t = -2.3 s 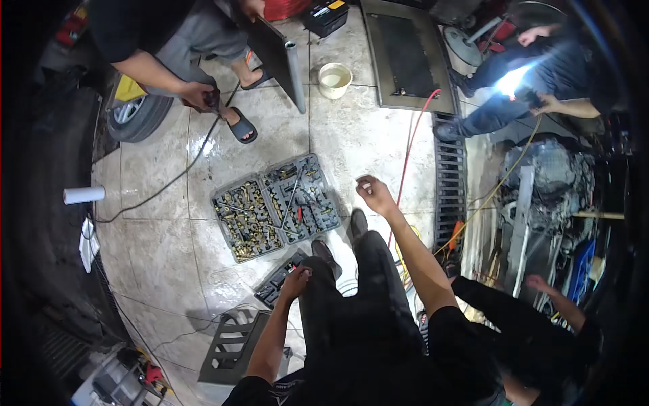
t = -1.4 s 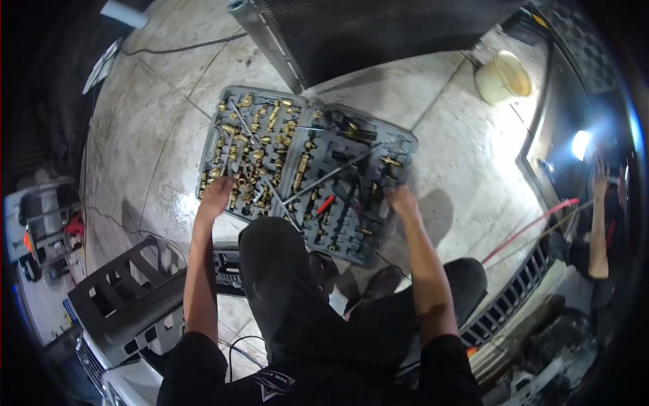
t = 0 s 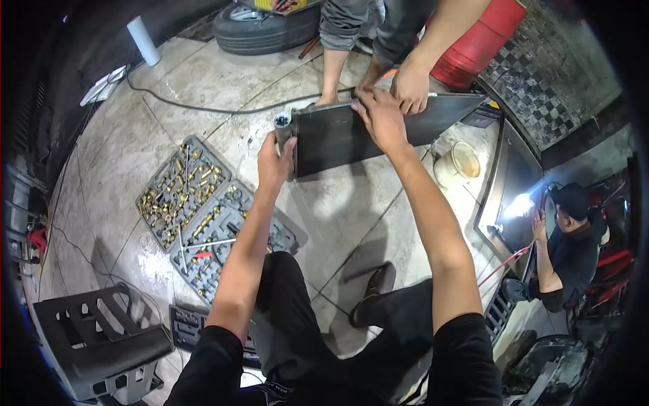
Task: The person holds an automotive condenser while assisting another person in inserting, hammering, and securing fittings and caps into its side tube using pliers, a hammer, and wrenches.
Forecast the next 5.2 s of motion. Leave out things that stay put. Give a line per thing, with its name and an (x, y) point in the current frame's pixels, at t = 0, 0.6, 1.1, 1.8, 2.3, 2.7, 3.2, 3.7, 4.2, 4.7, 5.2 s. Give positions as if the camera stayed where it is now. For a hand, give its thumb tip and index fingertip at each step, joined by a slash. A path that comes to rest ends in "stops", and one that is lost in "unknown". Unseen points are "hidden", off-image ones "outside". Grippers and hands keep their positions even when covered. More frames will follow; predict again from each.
black automotive condenser: (365, 134) (361, 123) (358, 119) (356, 141) (363, 142) (363, 146) (365, 145) (380, 152) (380, 156) (379, 143) (368, 147)
left hand: (296, 139)/(283, 130) (290, 120)/(278, 123) (289, 127)/(275, 120) (304, 160)/(284, 159) (310, 166)/(295, 160) (313, 170)/(297, 164) (316, 175)/(304, 167) (328, 191)/(311, 187) (329, 192)/(312, 189) (309, 381)/(334, 372) outside
right hand: (357, 101)/(361, 85) (345, 85)/(350, 77) (346, 92)/(352, 84) (354, 108)/(357, 101) (361, 116)/(367, 113) (361, 116)/(369, 116) (367, 120)/(375, 121) (379, 138)/(385, 136) (381, 140)/(387, 139) (367, 119)/(375, 116) (360, 113)/(369, 112)

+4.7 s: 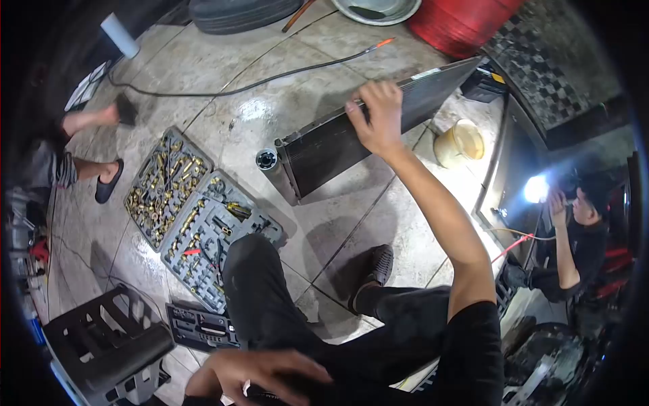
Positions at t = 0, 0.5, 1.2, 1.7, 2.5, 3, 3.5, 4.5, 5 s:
black automotive condenser: (365, 130) (347, 139) (338, 150) (334, 149) (335, 149) (338, 146) (335, 153) (337, 141) (332, 150)
left hand: outside outside outside/(204, 405) outside outside outside outside outside outside
right hand: (347, 104)/(358, 99) (339, 96)/(350, 93) (348, 85)/(359, 84) (343, 84)/(354, 83) (345, 83)/(353, 79) (348, 80)/(355, 73) (344, 85)/(352, 79) (344, 75)/(353, 71) (340, 83)/(348, 78)

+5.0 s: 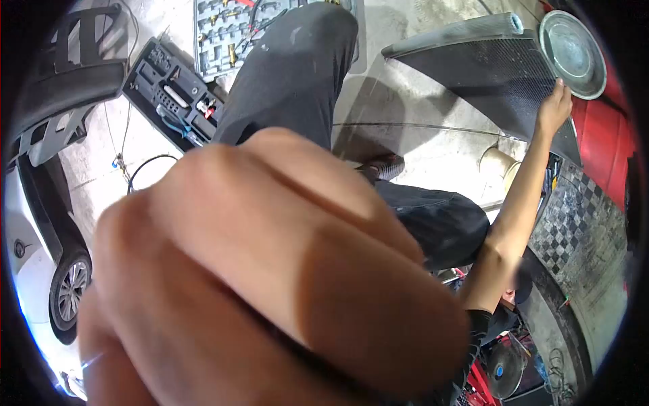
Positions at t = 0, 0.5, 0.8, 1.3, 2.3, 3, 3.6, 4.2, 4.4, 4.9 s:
black automotive condenser: (493, 76) (493, 77) (493, 79) (528, 106) (557, 105) (540, 92) (534, 104) (533, 107) (534, 108) (534, 112)
left hand: (221, 364)/(252, 358) (211, 375)/(259, 363) (246, 394)/(250, 379) (347, 399)/(354, 329) (505, 49)/(487, 18) (497, 76)/(495, 46) (490, 98)/(492, 64) (487, 99)/(491, 66) (492, 102)/(492, 66) (486, 97)/(490, 63)
right hand: (560, 79)/(557, 79) (559, 80)/(557, 82) (558, 80)/(554, 86) (555, 82)/(554, 87) (553, 83)/(557, 90) (531, 104)/(541, 113) (523, 122)/(537, 127) (522, 123)/(536, 128) (524, 120)/(535, 126) (523, 118)/(539, 124)

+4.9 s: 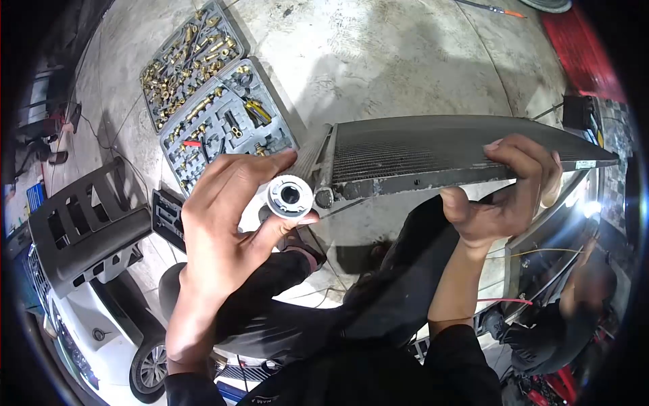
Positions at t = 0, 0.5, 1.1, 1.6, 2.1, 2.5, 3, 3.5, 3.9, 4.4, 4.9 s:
black automotive condenser: (451, 152) (452, 155) (433, 157) (439, 132) (460, 97) (447, 125) (450, 131) (450, 129) (455, 138) (456, 145) (454, 146)
left hand: (311, 218)/(284, 163) (313, 220)/(289, 164) (316, 232)/(273, 175) (306, 186)/(282, 135) (301, 92)/(270, 53) (312, 86)/(283, 52) (313, 92)/(286, 54) (317, 87)/(282, 52) (316, 90)/(282, 50) (313, 93)/(281, 46) (315, 92)/(285, 44)
right hand: (425, 188)/(494, 150) (424, 194)/(493, 150) (426, 211)/(484, 158) (430, 152)/(489, 121) (423, 43)/(480, 39) (422, 39)/(480, 33) (424, 48)/(483, 43) (423, 44)/(481, 39) unknown

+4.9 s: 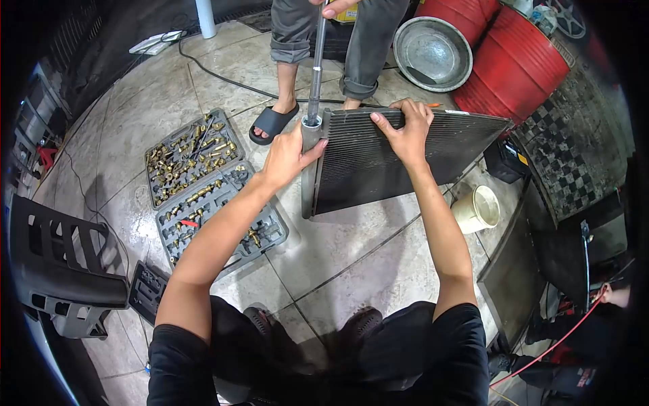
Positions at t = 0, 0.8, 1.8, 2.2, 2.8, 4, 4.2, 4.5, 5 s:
black automotive condenser: (392, 157) (391, 158) (391, 158) (390, 157) (389, 156) (385, 156) (360, 164) (365, 175) (360, 173)
left hand: (326, 143)/(313, 120) (324, 144)/(311, 123) (324, 145)/(312, 123) (324, 145)/(313, 123) (325, 147)/(313, 129) (317, 145)/(309, 129) (300, 143)/(295, 133) (292, 134)/(284, 122) (292, 135)/(286, 125)

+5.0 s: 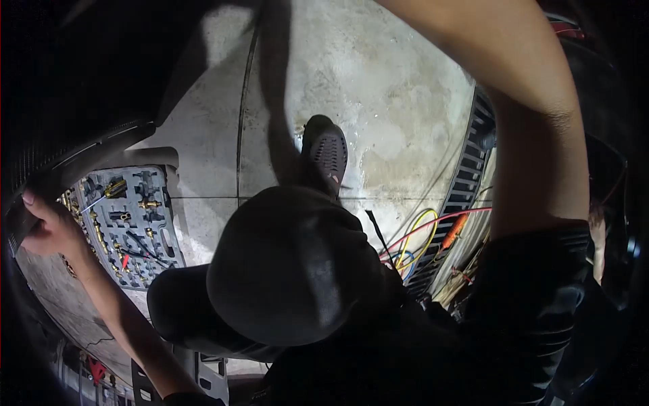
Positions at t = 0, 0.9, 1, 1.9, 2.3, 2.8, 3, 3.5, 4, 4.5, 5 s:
black automotive condenser: (86, 81) hidden hidden hidden hidden hidden hidden hidden (46, 94) (47, 94) hidden
left hand: (26, 194)/(21, 192) (38, 175)/(22, 191) (38, 174)/(22, 188) (42, 174)/(26, 188) (42, 174)/(24, 190) (42, 174)/(24, 189) (43, 174)/(23, 187) (38, 180)/(20, 184) unknown

